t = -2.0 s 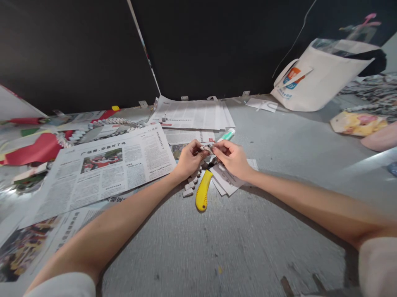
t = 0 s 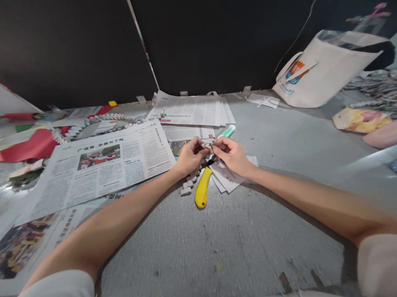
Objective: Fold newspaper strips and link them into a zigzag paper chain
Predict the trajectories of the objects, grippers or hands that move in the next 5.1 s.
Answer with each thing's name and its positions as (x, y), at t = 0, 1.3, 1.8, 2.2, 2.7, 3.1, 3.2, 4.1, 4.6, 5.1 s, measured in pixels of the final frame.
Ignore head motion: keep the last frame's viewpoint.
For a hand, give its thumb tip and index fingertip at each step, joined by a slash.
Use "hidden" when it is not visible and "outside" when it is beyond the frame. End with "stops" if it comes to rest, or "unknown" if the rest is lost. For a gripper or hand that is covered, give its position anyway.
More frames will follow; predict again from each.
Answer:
left hand: (210, 150)/(203, 150) (209, 151)/(203, 150) (209, 151)/(204, 151) (209, 152)/(204, 151) (210, 148)/(204, 150) (209, 147)/(205, 146) (209, 147)/(205, 146) (211, 148)/(209, 140) (210, 151)/(211, 142) (209, 147)/(207, 140)

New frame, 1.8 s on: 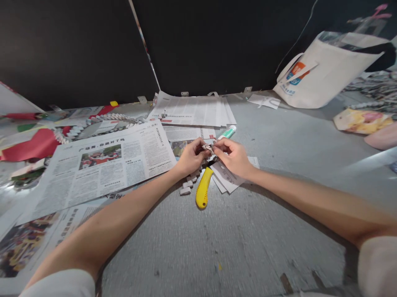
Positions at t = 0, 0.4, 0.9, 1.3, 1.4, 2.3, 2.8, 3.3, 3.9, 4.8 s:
left hand: (210, 152)/(204, 151) (210, 153)/(205, 152) (211, 149)/(205, 150) (210, 147)/(206, 146) (210, 147)/(206, 146) (212, 148)/(210, 140) (210, 152)/(212, 142) (210, 147)/(208, 140) (208, 152)/(209, 141) (210, 153)/(207, 143)
right hand: (213, 148)/(214, 150) (212, 148)/(212, 150) (209, 148)/(216, 155) (209, 149)/(213, 153) (209, 149)/(212, 152) (211, 147)/(214, 152) (211, 148)/(214, 153) (209, 150)/(212, 150) (209, 150)/(211, 151) (207, 154)/(208, 145)

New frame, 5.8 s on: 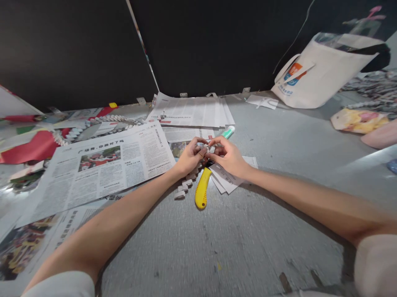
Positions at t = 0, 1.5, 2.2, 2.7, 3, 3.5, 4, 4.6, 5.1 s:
right hand: (206, 154)/(210, 147) (206, 155)/(213, 153) stops

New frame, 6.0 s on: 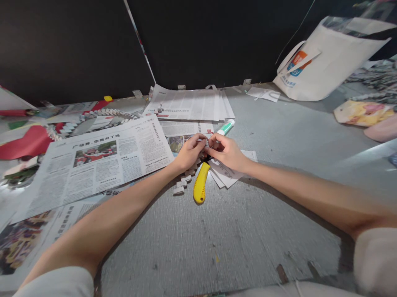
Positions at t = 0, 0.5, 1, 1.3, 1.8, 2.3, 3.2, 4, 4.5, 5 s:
left hand: (207, 141)/(208, 144) (206, 141)/(208, 143) (206, 141)/(208, 144) (206, 141)/(208, 144) (206, 141)/(207, 143) (205, 139)/(207, 142) (206, 139)/(207, 143) (206, 140)/(207, 143) (204, 141)/(202, 138) (205, 140)/(200, 141)
right hand: (205, 149)/(212, 148) (205, 149)/(211, 148) (204, 149)/(212, 148) (205, 149)/(212, 149) (204, 148)/(211, 147) (204, 151)/(211, 146) (204, 150)/(209, 145) (204, 150)/(208, 142) (204, 147)/(205, 139) (205, 145)/(205, 139)

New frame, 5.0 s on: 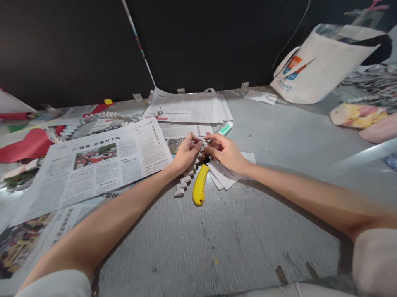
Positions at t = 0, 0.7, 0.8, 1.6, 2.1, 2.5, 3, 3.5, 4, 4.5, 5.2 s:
left hand: (204, 142)/(199, 144) (205, 142)/(198, 141) (205, 142)/(197, 141) (200, 147)/(198, 148) (202, 149)/(200, 149) (200, 148)/(199, 148) (201, 151)/(201, 150) (204, 151)/(200, 149) (204, 152)/(201, 151) (206, 150)/(202, 149) (215, 158)/(224, 148)
right hand: (204, 147)/(204, 141) (205, 144)/(208, 148) (206, 144)/(208, 148) (208, 146)/(211, 148) (209, 147)/(211, 149) (207, 145)/(208, 150) (209, 143)/(209, 146) (210, 140)/(211, 141) (208, 142)/(211, 146) (209, 139)/(210, 146) (249, 112)/(242, 123)

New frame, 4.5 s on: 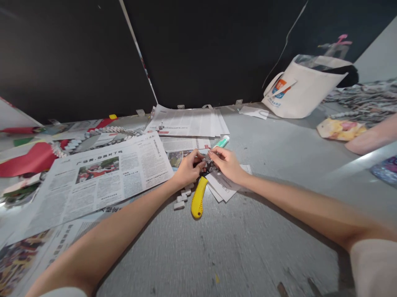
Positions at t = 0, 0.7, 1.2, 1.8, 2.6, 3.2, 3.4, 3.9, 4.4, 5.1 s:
newspaper strip: (224, 184) (224, 184) (230, 180) (196, 146) (202, 153) (202, 149) (204, 149) (205, 148) (205, 148) (206, 154)
left hand: (205, 163)/(201, 161) (214, 170)/(222, 160) (222, 181)/(232, 176) (195, 148)/(193, 152) (189, 149)/(191, 158) (197, 149)/(198, 154) (199, 150)/(200, 156) (201, 151)/(201, 156) (203, 154)/(200, 155) (193, 155)/(196, 162)
right hand: (208, 152)/(209, 158) (242, 130)/(237, 139) (240, 137)/(238, 142) (211, 141)/(218, 134) (215, 148)/(213, 150) (216, 140)/(212, 156) (209, 146)/(212, 160) (210, 144)/(214, 161) (212, 143)/(215, 154) (216, 149)/(215, 150)

